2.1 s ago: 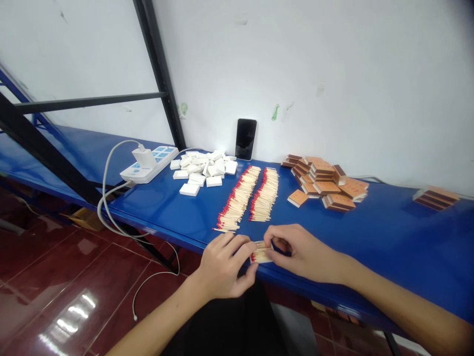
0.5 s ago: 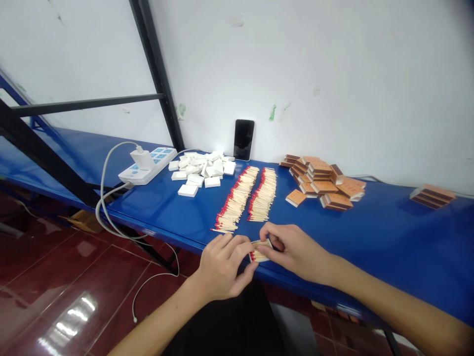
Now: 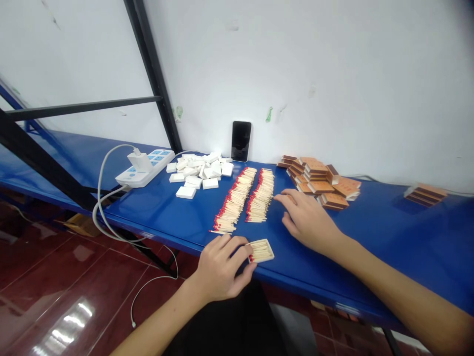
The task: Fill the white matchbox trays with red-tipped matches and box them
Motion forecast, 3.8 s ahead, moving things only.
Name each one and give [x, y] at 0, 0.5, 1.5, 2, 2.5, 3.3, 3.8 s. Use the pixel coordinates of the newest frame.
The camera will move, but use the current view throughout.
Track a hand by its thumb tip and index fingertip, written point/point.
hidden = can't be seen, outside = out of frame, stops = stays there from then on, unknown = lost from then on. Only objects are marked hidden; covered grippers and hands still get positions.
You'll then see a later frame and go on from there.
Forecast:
orange matchbox sleeve: [287, 207] [282, 216] [279, 240] [276, 238] [271, 241] [263, 254] [264, 255]
left hand: [252, 260]/[253, 252] [251, 260]/[253, 253] [249, 254]/[252, 242] [249, 257]/[253, 243] [245, 259]/[253, 243] [248, 260]/[255, 248] [249, 259]/[257, 251]
right hand: [287, 211]/[275, 200] [287, 221]/[271, 210] [284, 249]/[268, 237] [281, 247]/[269, 238] [282, 249]/[264, 241] [275, 262]/[260, 255] [274, 262]/[261, 257]

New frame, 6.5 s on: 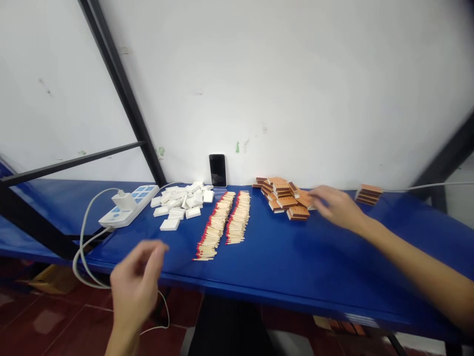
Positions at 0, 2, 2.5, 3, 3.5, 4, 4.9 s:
empty white matchbox tray: [170, 224] [47, 245] [65, 252] [124, 216] [226, 276] [234, 275] [231, 272]
orange matchbox sleeve: [298, 211] [298, 211] [298, 211] [298, 211] [296, 213] [284, 236] [281, 236]
left hand: [160, 239]/[159, 244] [38, 259]/[56, 236] [49, 261]/[64, 241] [111, 215]/[136, 209] [234, 286]/[238, 269] [233, 284]/[240, 265] [216, 280]/[224, 268]

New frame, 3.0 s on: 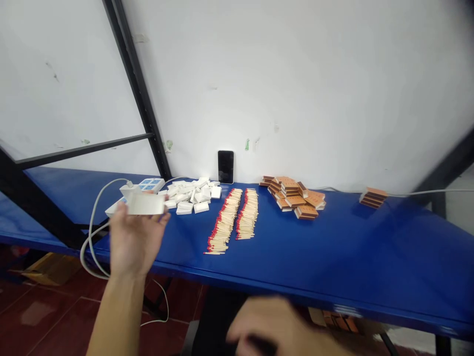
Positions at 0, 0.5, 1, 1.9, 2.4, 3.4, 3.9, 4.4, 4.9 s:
empty white matchbox tray: [146, 203] [242, 267] [247, 267] [245, 264] [245, 264] [246, 266] [247, 271] stops
orange matchbox sleeve: [307, 211] [304, 211] [294, 231] [290, 232] stops
left hand: [132, 202]/[153, 198] [250, 277]/[252, 261] [245, 275]/[253, 258] [230, 272]/[238, 260] [229, 265]/[237, 259] [243, 278]/[242, 258] stops

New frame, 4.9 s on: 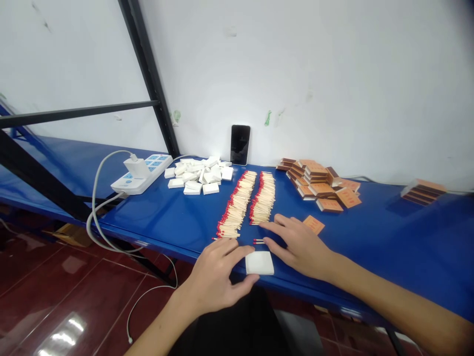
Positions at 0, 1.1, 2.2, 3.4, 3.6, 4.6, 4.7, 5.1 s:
right hand: [267, 237]/[259, 228] [267, 238]/[257, 229] [267, 238]/[258, 233] [270, 240]/[263, 243] [271, 240]/[261, 243] [270, 234]/[261, 227] stops

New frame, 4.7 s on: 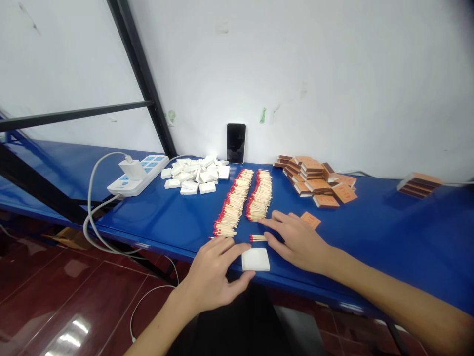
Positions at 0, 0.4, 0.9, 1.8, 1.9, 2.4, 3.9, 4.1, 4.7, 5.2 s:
right hand: [266, 232]/[258, 224] [266, 232]/[258, 223] [267, 232]/[258, 224] [266, 234]/[258, 231] [266, 234]/[258, 230] [266, 234]/[261, 233] [266, 237]/[253, 230] [263, 239]/[251, 231] [262, 235]/[251, 231] [266, 231]/[260, 235]

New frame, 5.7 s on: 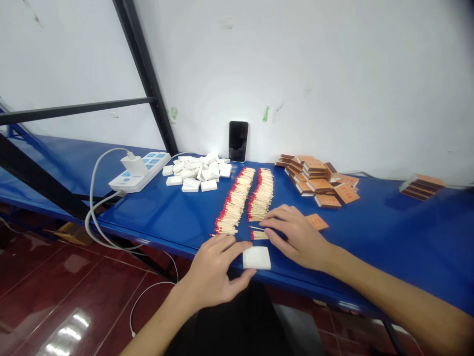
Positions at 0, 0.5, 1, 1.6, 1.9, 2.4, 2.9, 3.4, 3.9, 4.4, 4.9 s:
right hand: [267, 230]/[260, 230] [266, 229]/[259, 226] [266, 229]/[260, 227] [266, 232]/[257, 232] [266, 232]/[259, 232] [266, 233]/[259, 234] [266, 241]/[258, 243] [266, 239]/[257, 241] [265, 237]/[255, 236] [266, 233]/[258, 232] [266, 233]/[257, 229]

